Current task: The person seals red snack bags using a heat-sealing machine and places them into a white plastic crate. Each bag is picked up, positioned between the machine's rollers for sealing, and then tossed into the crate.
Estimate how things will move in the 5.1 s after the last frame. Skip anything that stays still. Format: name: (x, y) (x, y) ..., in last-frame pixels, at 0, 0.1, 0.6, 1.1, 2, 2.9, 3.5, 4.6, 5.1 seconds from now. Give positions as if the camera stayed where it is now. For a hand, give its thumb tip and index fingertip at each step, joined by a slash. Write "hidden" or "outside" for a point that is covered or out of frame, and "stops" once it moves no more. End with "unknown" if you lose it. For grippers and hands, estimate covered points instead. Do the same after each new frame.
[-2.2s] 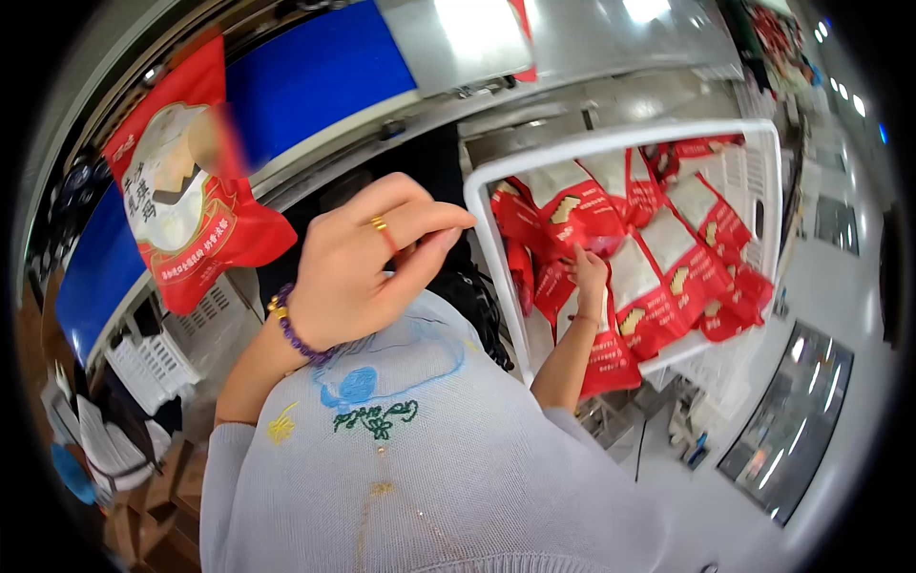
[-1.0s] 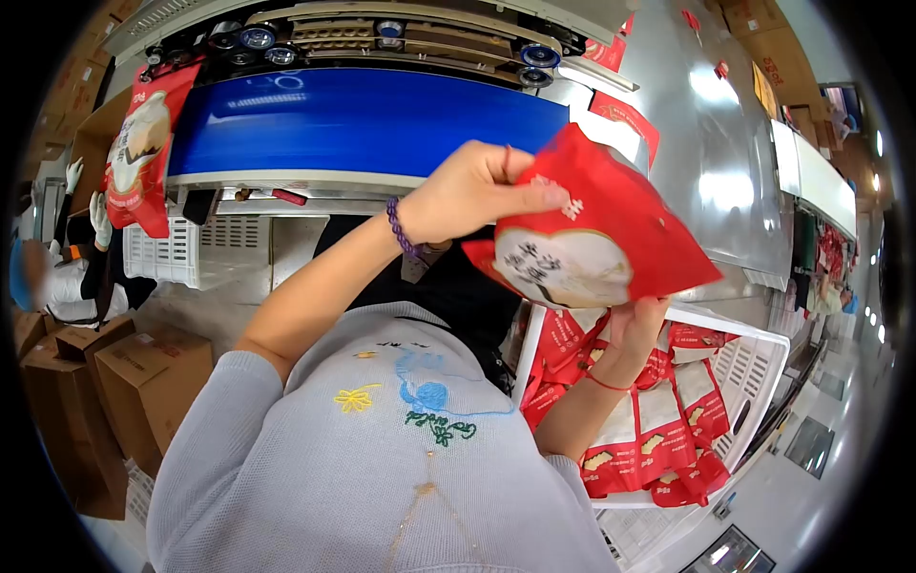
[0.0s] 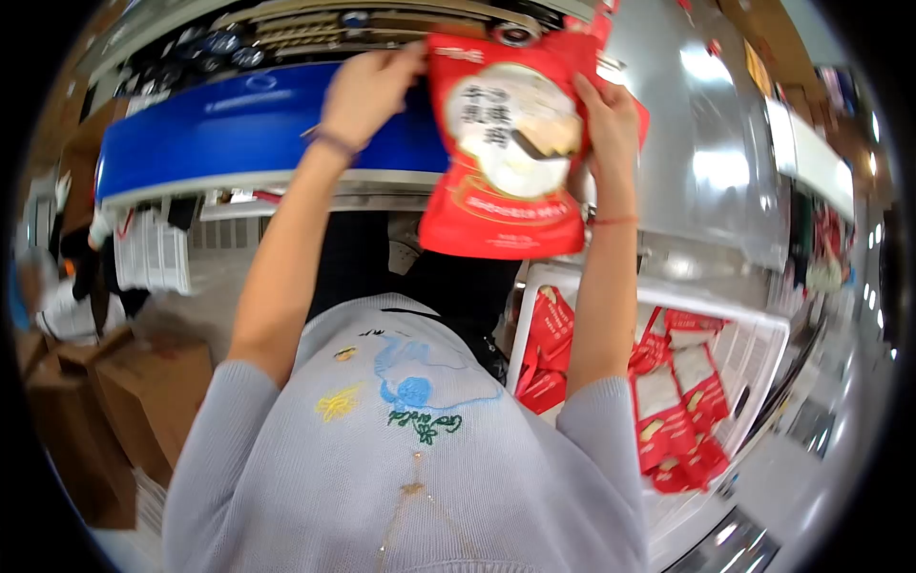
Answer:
red snack bag: (508, 143) (502, 147) (493, 216) (493, 216) (493, 216) (493, 216) (493, 216) hidden hidden
red snack bag: hidden hidden (717, 338) (728, 354) (585, 242) (642, 222) (599, 199) (375, 260) (375, 260)
red snack bag: hidden hidden (621, 440) (621, 440) hidden hidden hidden (579, 443) (585, 423)
left hand: (423, 46)/(419, 67) (371, 56)/(380, 60) (534, 289)/(545, 299) (524, 308)/(530, 307) (544, 231)/(552, 216) (596, 174)/(587, 174) (545, 108)/(543, 122) (604, 331)/(608, 335) (566, 337)/(575, 329)
right hand: (579, 69)/(593, 91) (557, 73)/(566, 83) (705, 345)/(700, 353) (718, 367)/(712, 363) (604, 276)/(620, 259) (676, 211)/(675, 209) (645, 141)/(664, 162) (602, 452)/(608, 459) (606, 428)/(601, 409)

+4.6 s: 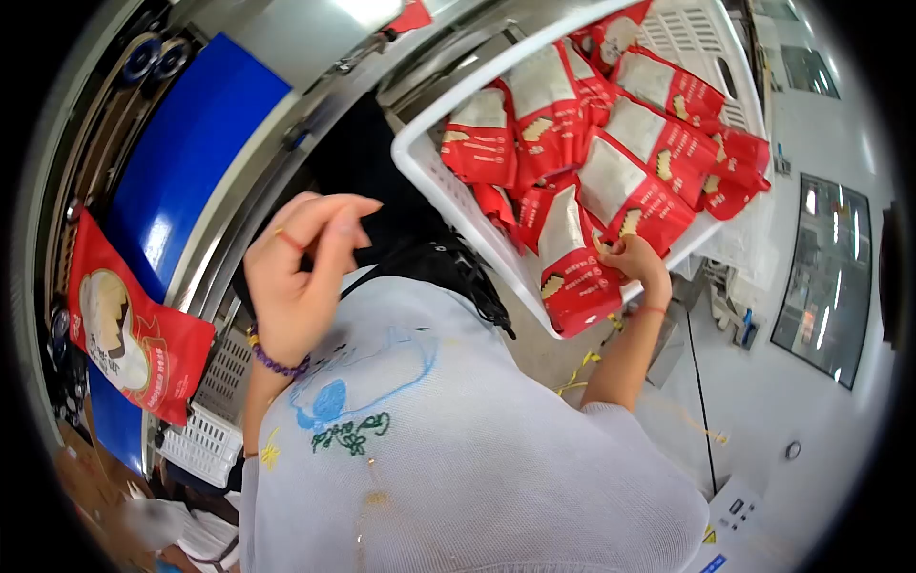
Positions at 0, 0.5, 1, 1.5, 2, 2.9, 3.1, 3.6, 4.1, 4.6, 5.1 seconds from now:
red snack bag: (572, 258) (552, 241) (451, 72) (261, 128) (281, 107) (239, 87) (218, 116) (109, 291) stops
red snack bag: hidden hidden hidden hidden hidden hidden hidden hidden (536, 201) (410, 173) (183, 257)
left hand: (348, 211)/(365, 203) (337, 253)/(341, 230) (376, 252)/(310, 133) (215, 191)/(181, 149) (193, 126)/(204, 95) (145, 94)/(164, 100) (127, 128)/(146, 130) (104, 305)/(114, 287) (314, 197)/(321, 180) (356, 290)/(294, 164) (217, 227)/(207, 211)
right hand: (601, 254)/(616, 255) (577, 231)/(551, 217) (555, 93)/(562, 46) (338, 122)/(349, 60) (448, 3)/outside outside outside (373, 14)/(362, 41) (505, 157)/(523, 166) (571, 97)/(516, 99) (316, 200)/(318, 102)

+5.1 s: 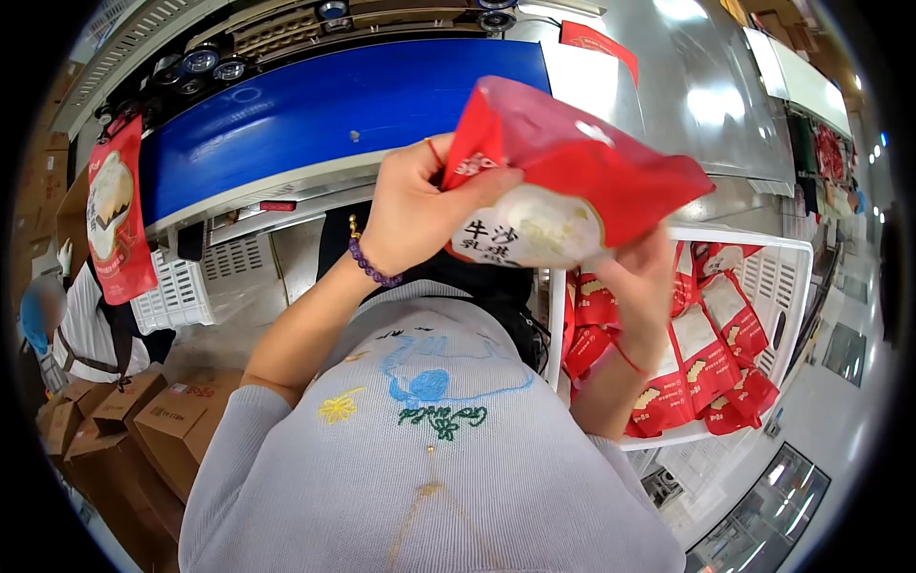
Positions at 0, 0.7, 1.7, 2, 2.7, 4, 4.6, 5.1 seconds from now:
red snack bag: (561, 186) (610, 125) (525, 109) (368, 101) (368, 101) (368, 101) hidden hidden
red snack bag: hidden hidden hidden hidden (678, 289) (528, 184) (577, 134) (585, 119)
left hand: (500, 176)/(492, 157) (546, 72)/(541, 81) (408, 28)/(403, 47) (373, 128)/(385, 136) (566, 269)/(568, 268) (492, 216)/(482, 173) (503, 79)/(524, 102) (537, 48)/(520, 63)
right hand: (602, 236)/(624, 186) (670, 127)/(653, 118) (582, 37)/(616, 60) (540, 53)/(560, 64) (633, 304)/(642, 310) (557, 241)/(589, 215) (653, 202)/(637, 175) (657, 97)/(661, 97)

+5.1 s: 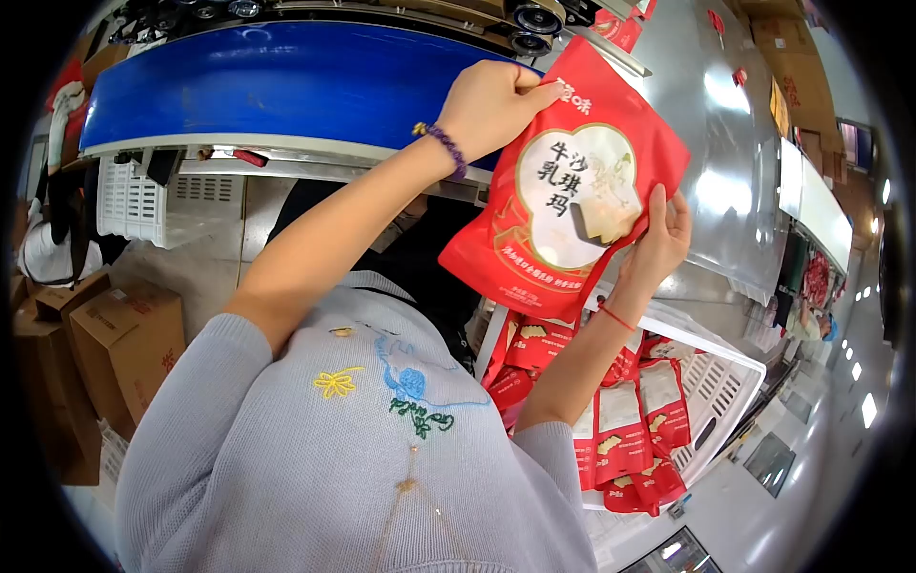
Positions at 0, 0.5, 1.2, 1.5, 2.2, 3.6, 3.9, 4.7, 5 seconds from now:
red snack bag: (575, 186) (537, 161) (462, 150) (462, 150) (462, 150) hidden hidden hidden hidden
red snack bag: (581, 451) (581, 451) (581, 451) (581, 451) (569, 444) (582, 183) (583, 168) (367, 117) (367, 117)
left hand: (558, 93)/(535, 102) (503, 35)/(497, 55) (471, 187)/(477, 200) (540, 274)/(538, 283) (486, 288)/(488, 289) (560, 96)/(539, 112) (550, 57)/(540, 75) (286, 130)/(307, 143) (469, 258)/(478, 272)
right hand: (663, 186)/(666, 187) (635, 128)/(653, 147) (623, 248)/(624, 260) (627, 463)/(632, 477) (576, 468)/(570, 474) (662, 190)/(656, 182) (668, 147)/(676, 154) (555, 98)/(557, 105) (608, 358)/(595, 354)

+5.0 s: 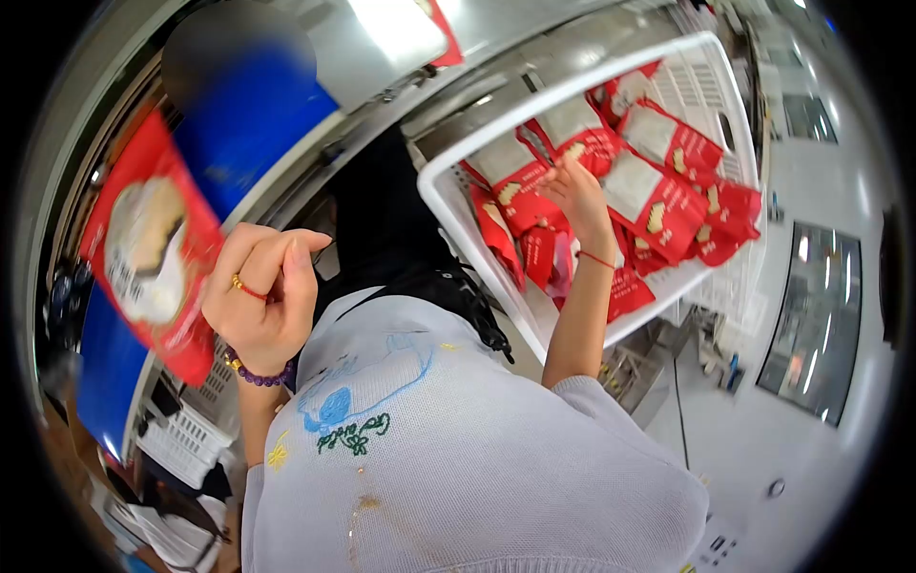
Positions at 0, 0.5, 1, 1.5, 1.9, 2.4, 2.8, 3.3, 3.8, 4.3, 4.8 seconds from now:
red snack bag: (651, 203) (651, 197) (500, 189) (343, 102) (326, 82) (305, 96) (223, 170) (158, 292) stops
red snack bag: (670, 142) (670, 142) (670, 142) (670, 142) (670, 142) (670, 142) (670, 142) (670, 142) (671, 146) (674, 145) (346, 178)
left hand: (296, 233)/(312, 234) (361, 225)/(373, 227) (391, 237)/(369, 159) (249, 80)/(260, 82) (224, 54)/(237, 62) (214, 60)/(228, 74) (134, 157)/(162, 169) (320, 292)/(333, 291) (443, 222)/(457, 230) (485, 208)/(475, 132) (299, 212)/(268, 223)
right hand: (569, 154)/(556, 162) (670, 202)/(680, 208) (587, 181)/(621, 125) (433, 9)/(446, 4) outside outside (268, 22)/(307, 4) (470, 96)/(486, 101) (684, 162)/(686, 168) (734, 156)/(739, 161) (448, 145)/(446, 99)

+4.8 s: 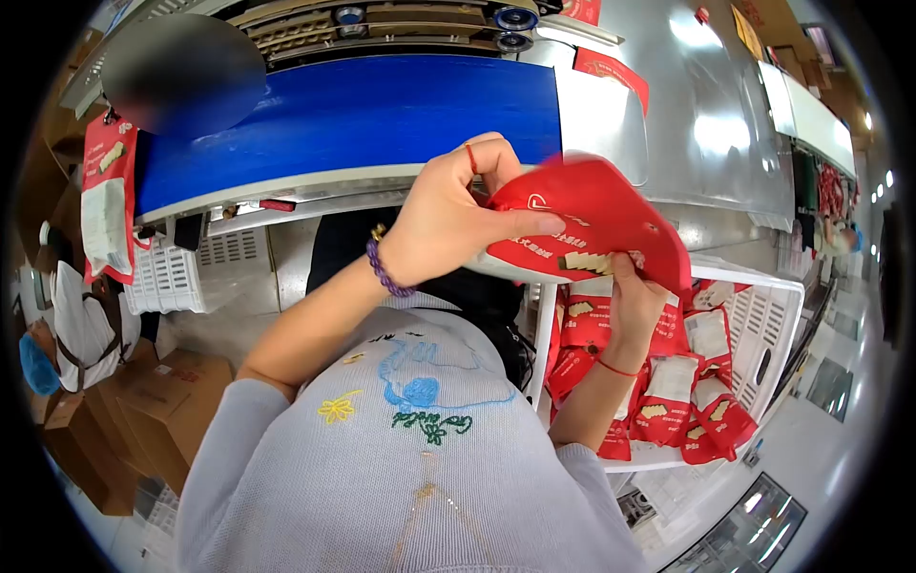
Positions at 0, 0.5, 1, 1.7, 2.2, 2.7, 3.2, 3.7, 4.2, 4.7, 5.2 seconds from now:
red snack bag: (587, 226) (599, 160) (573, 133) (478, 131) (478, 131) (478, 131) (478, 131) (478, 131) hidden hidden hidden
red snack bag: (665, 310) (665, 310) (665, 310) (665, 310) (665, 310) (642, 294) (567, 232) (602, 173) (601, 134) (468, 133) (424, 145)
left hand: (553, 221)/(515, 203) (558, 71)/(559, 90) (503, 37)/(501, 55) (474, 202)/(493, 217) (555, 282)/(562, 286) (610, 310)/(619, 267) (526, 226)/(523, 198) (535, 115)/(515, 115) (533, 43)/(529, 59) (374, 78)/(372, 92) (566, 265)/(573, 274)
right hand: (618, 250)/(639, 219) (673, 127)/(669, 127) (630, 69)/(653, 96) (619, 249)/(632, 261) (648, 323)/(639, 328) (600, 377)/(597, 365) (579, 257)/(604, 229) (680, 188)/(663, 176) (654, 93)/(669, 112) (566, 63)/(588, 80) (612, 312)/(611, 316)

